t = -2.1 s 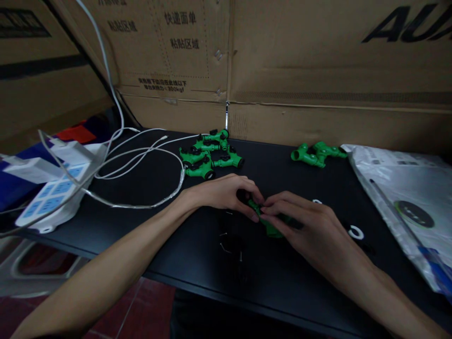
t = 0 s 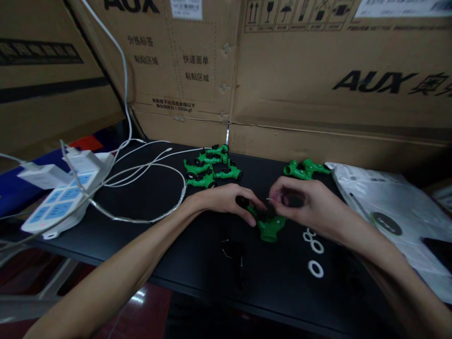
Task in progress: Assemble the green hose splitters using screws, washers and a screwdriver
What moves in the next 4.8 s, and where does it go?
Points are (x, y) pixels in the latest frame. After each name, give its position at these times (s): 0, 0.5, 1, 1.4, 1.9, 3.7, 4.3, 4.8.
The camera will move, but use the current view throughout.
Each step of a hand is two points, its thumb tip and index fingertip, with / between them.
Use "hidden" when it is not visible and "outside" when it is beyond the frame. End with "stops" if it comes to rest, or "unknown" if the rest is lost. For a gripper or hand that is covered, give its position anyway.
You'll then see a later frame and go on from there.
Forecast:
blue-handled screwdriver: (394, 251) (394, 251) (394, 251) (394, 251) (394, 251) (389, 149) (347, 152) (349, 156)
small metal screw: (270, 200) (265, 209) (263, 211) hidden hidden (267, 217) stops
left hand: (254, 226)/(267, 213) (260, 223)/(267, 214) (261, 223)/(266, 215) (261, 224)/(267, 215) (261, 224)/(266, 216) (265, 222)/(272, 218) stops
right hand: (276, 204)/(274, 205) (271, 212)/(263, 214) (269, 214)/(258, 214) (274, 212)/(260, 214) (270, 217)/(258, 219) outside unknown

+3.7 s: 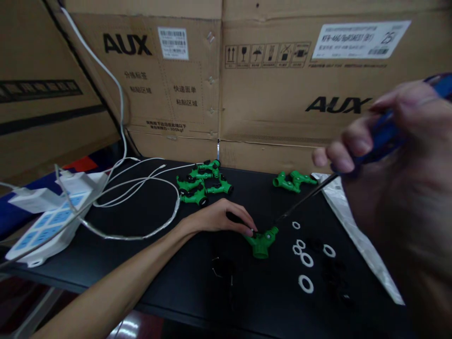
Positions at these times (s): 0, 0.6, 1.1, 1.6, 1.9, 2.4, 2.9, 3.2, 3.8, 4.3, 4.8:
blue-handled screwdriver: (350, 167) (317, 170) (316, 174) (315, 173) (316, 172) (315, 171) (314, 170) (313, 169) (286, 164) (278, 169) (285, 170)
left hand: (252, 238)/(259, 232) (252, 237)/(257, 232) (252, 237)/(258, 232) (252, 237)/(258, 232) (252, 237)/(258, 231) (252, 237)/(259, 232) (251, 237)/(259, 232) (252, 238)/(258, 232) (252, 238)/(259, 232) (250, 246)/(258, 233) (249, 247)/(258, 235)
right hand: (372, 99)/(356, 114) (400, 71)/(318, 133) unknown

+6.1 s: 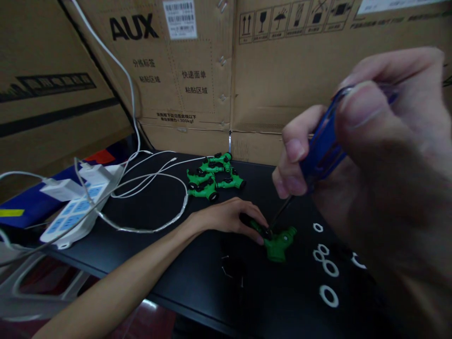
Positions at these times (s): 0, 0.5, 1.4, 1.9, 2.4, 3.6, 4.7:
blue-handled screwdriver: (318, 162) (322, 164) hidden (332, 165) (337, 162) (330, 154) (333, 180)

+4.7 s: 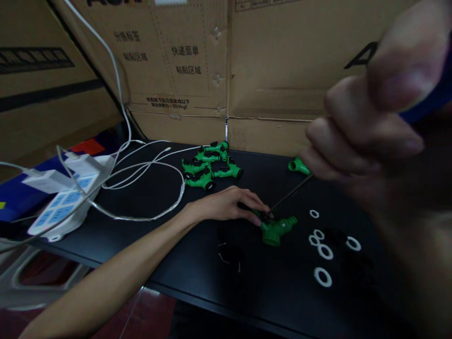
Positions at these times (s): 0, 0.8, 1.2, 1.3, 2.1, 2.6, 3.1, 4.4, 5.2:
blue-handled screwdriver: (346, 151) hidden hidden hidden (325, 137) hidden hidden hidden (321, 135)

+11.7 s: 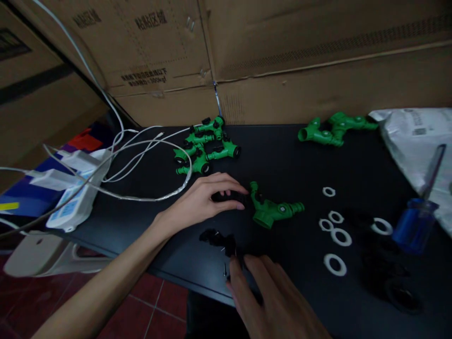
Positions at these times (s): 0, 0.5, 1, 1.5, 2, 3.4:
black valve knob: hidden hidden hidden (325, 219) (283, 206) (277, 204)
left hand: (245, 208)/(250, 194) (236, 208)/(248, 202) (217, 268)/(221, 239) (222, 250)/(224, 216) (270, 236)/(290, 198) (268, 235)/(289, 197)

